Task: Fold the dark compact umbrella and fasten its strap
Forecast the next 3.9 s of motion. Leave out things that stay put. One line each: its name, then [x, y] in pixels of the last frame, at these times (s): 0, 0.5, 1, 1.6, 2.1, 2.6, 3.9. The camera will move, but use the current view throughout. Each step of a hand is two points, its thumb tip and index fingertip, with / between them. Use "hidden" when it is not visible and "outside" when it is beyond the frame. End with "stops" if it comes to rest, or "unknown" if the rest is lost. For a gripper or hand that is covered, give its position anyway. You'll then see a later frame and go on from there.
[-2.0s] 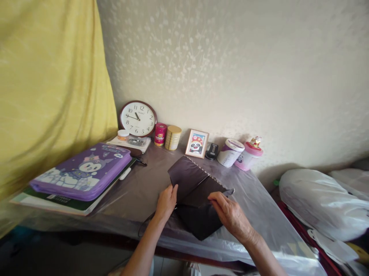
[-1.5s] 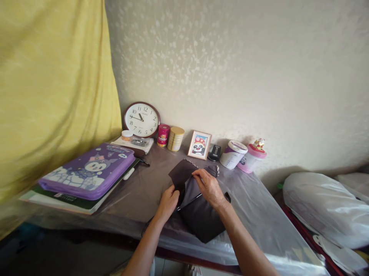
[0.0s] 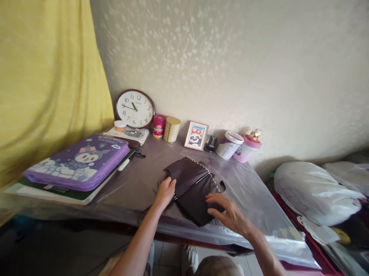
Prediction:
left hand: [175, 180]/[174, 186] [176, 180]/[173, 187] [176, 180]/[174, 186] [176, 180]/[174, 187] [176, 180]/[174, 187] [177, 181]/[180, 182] [176, 180]/[179, 176]
right hand: [210, 210]/[207, 203] [214, 223]/[207, 216] [216, 220]/[207, 216] [217, 217]/[209, 214] [219, 208]/[211, 205] [199, 176]/[193, 174] [205, 179]/[201, 177]

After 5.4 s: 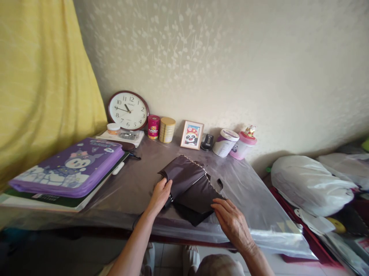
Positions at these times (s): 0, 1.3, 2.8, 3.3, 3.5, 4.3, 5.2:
left hand: [173, 179]/[176, 181] [180, 189]/[177, 177] [173, 179]/[169, 186] [172, 179]/[169, 187] [171, 180]/[171, 185] [171, 178]/[166, 187] [173, 181]/[174, 174]
right hand: [217, 209]/[210, 207] [183, 164]/[180, 164] [208, 221]/[201, 212] [211, 213]/[204, 211] [213, 211]/[206, 210] [206, 190]/[201, 187] [176, 165]/[172, 163]

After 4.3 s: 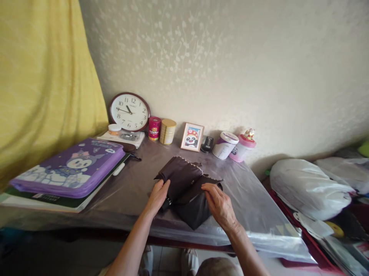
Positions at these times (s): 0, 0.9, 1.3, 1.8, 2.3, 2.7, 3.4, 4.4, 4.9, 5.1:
left hand: [171, 180]/[167, 188] [173, 182]/[175, 176] [171, 180]/[173, 178] [166, 178]/[167, 178] stops
right hand: [207, 192]/[202, 189] [177, 167]/[173, 164] [185, 170]/[183, 167] [210, 178]/[206, 179] [213, 188]/[212, 191] [216, 200]/[212, 192] [207, 223]/[196, 198] [208, 207]/[202, 203] [211, 199]/[207, 201] [210, 188]/[205, 188]

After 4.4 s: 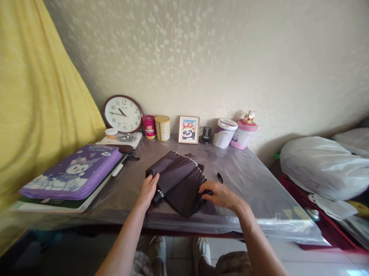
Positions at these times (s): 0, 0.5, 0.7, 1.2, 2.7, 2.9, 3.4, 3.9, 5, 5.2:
right hand: [204, 197]/[199, 194] [206, 189]/[202, 191] [203, 178]/[199, 178] [184, 160]/[182, 160] [190, 183]/[185, 180] [191, 204]/[184, 190] [196, 216]/[184, 195] [201, 200]/[191, 196] [181, 163]/[177, 162] [178, 161]/[175, 160]

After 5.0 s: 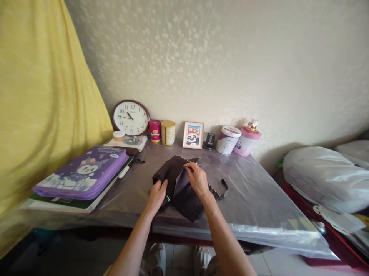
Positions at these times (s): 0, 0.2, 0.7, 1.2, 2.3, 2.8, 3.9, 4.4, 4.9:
left hand: [168, 179]/[170, 178] [170, 180]/[171, 180] [175, 188]/[170, 180] [169, 183]/[170, 186] [165, 179]/[165, 185] [165, 180]/[165, 185] [167, 181]/[167, 186] [166, 179]/[168, 185] [172, 185]/[170, 184]
right hand: [187, 167]/[184, 166] [185, 165]/[181, 164] [182, 165]/[179, 162] [188, 172]/[185, 170] [199, 221]/[188, 199] [197, 220]/[188, 198] [212, 194]/[207, 194] [192, 164]/[188, 163] [183, 161]/[180, 159]

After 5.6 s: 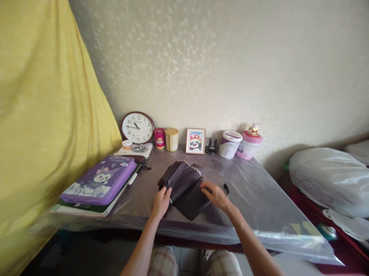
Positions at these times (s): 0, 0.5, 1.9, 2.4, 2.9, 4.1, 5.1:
left hand: [171, 188]/[171, 194] [171, 188]/[170, 195] [170, 187]/[170, 193] [170, 187]/[171, 191] [173, 188]/[176, 186] stops
right hand: [203, 189]/[200, 188] [197, 220]/[193, 207] [194, 217]/[189, 209] [207, 202]/[201, 198] [201, 187]/[196, 185] [194, 175]/[192, 172] [196, 220]/[192, 217]

